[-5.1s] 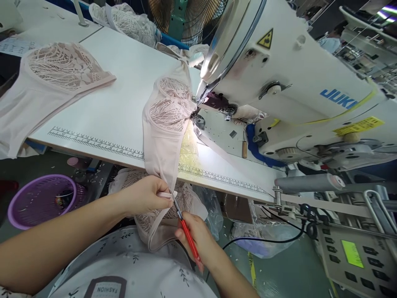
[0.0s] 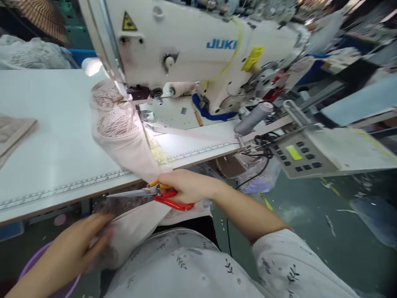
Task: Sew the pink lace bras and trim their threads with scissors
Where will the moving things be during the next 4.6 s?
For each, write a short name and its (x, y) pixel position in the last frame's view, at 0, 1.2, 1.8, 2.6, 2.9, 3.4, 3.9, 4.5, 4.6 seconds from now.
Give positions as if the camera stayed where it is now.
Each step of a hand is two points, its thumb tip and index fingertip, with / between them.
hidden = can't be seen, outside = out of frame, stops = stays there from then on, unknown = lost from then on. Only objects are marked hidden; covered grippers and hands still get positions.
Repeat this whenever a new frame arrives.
red and orange scissors: (158, 193) (147, 188) (185, 216) (175, 224) (181, 218) (185, 218) (213, 194) (158, 220) (162, 217)
pink lace bra: (127, 228) (145, 225) (143, 224) (144, 231) (148, 229) (159, 234) (145, 230) (136, 239) (134, 238)
left hand: (112, 236)/(118, 226) (149, 209)/(147, 208) (143, 201)/(141, 211) (149, 205)/(145, 215) (147, 208)/(148, 219) (150, 228)/(154, 226) (125, 227)/(127, 231) unknown
right hand: (165, 199)/(170, 192) (159, 197)/(166, 187) (178, 242)/(187, 221) (167, 244)/(185, 228) (168, 227)/(188, 223) (182, 218)/(196, 218) (202, 197)/(206, 201) (156, 225)/(163, 219) (158, 224)/(166, 217)

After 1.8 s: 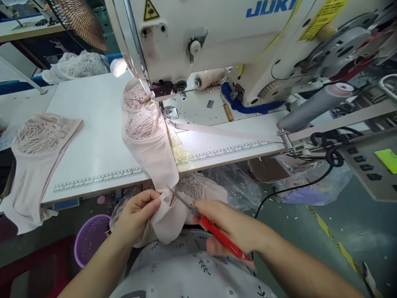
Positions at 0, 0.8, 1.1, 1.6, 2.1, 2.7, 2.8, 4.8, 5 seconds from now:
red and orange scissors: (206, 222) (195, 226) (201, 221) (206, 224) (243, 201) (178, 218) (182, 216) (209, 219) (209, 220)
pink lace bra: (163, 220) (163, 226) (167, 225) (179, 233) (171, 224) (163, 231) (160, 230) (181, 226) (182, 227)
left hand: (162, 199)/(161, 207) (168, 203)/(165, 211) (167, 205)/(167, 216) (169, 225)/(173, 223) (147, 218)/(149, 222) unknown
right hand: (197, 248)/(208, 227) (185, 244)/(206, 233) (187, 228)/(209, 228) (203, 222)/(218, 227) (227, 202)/(232, 207) (175, 222)/(182, 219) (177, 221)/(185, 217) (204, 242)/(216, 225) (198, 241)/(217, 222)

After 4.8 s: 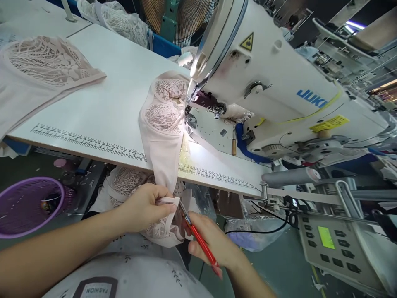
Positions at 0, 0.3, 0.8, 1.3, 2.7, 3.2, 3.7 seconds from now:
red and orange scissors: (192, 228) (190, 229) (188, 231) hidden (177, 244) (184, 281) (217, 209)
pink lace bra: (163, 225) (163, 226) (161, 226) (157, 226) (147, 223) (114, 249) (141, 216)
left hand: (175, 207)/(166, 213) (173, 206)/(162, 210) (172, 208)/(160, 209) (163, 206)/(153, 208) (158, 207)/(150, 207) unknown
right hand: (186, 248)/(192, 235) (177, 245)/(194, 233) (173, 235)/(190, 236) unknown

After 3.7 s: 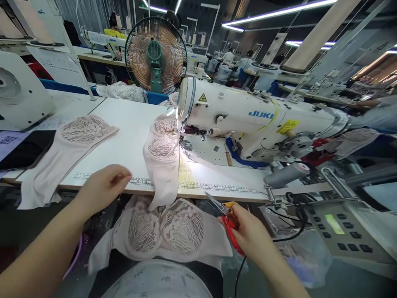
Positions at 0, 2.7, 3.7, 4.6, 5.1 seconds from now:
red and orange scissors: (227, 217) (178, 208) (161, 208) (159, 204) (199, 228)
pink lace bra: (163, 153) (139, 241) (160, 236) (160, 236) (156, 234)
left hand: (129, 178)/(128, 179) (109, 234)/(109, 245) (157, 222)/(155, 224) (157, 219)/(152, 220) (156, 216)/(155, 224)
right hand: (220, 217)/(229, 222) (185, 214)/(188, 211) (169, 217)/(175, 210) (169, 213)/(176, 206) (186, 244)/(196, 231)

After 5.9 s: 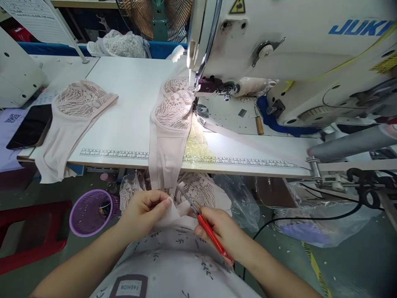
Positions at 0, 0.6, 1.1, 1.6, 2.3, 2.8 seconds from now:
red and orange scissors: (203, 221) (233, 213) (248, 196) (194, 214) (235, 217) (223, 188)
pink lace bra: (169, 217) (182, 215) (175, 214) (168, 217) (181, 221) (194, 217)
left hand: (172, 201)/(170, 214) (164, 207)/(169, 206) (161, 207)/(163, 212) (151, 204)/(156, 212) (183, 206)/(189, 183) (198, 205)/(198, 194)
right hand: (190, 228)/(209, 229) (217, 212)/(220, 209) (235, 200)/(238, 198) (192, 216)/(204, 217) (213, 216)/(222, 215) (198, 194)/(207, 190)

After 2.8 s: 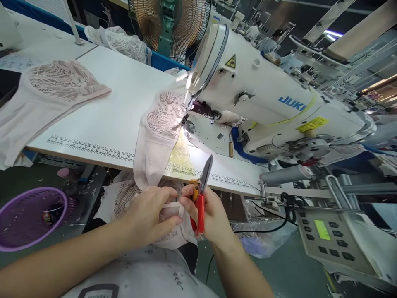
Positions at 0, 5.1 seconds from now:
red and orange scissors: (200, 197) (138, 236)
right hand: (179, 200)/(186, 198) (148, 264)/(150, 248)

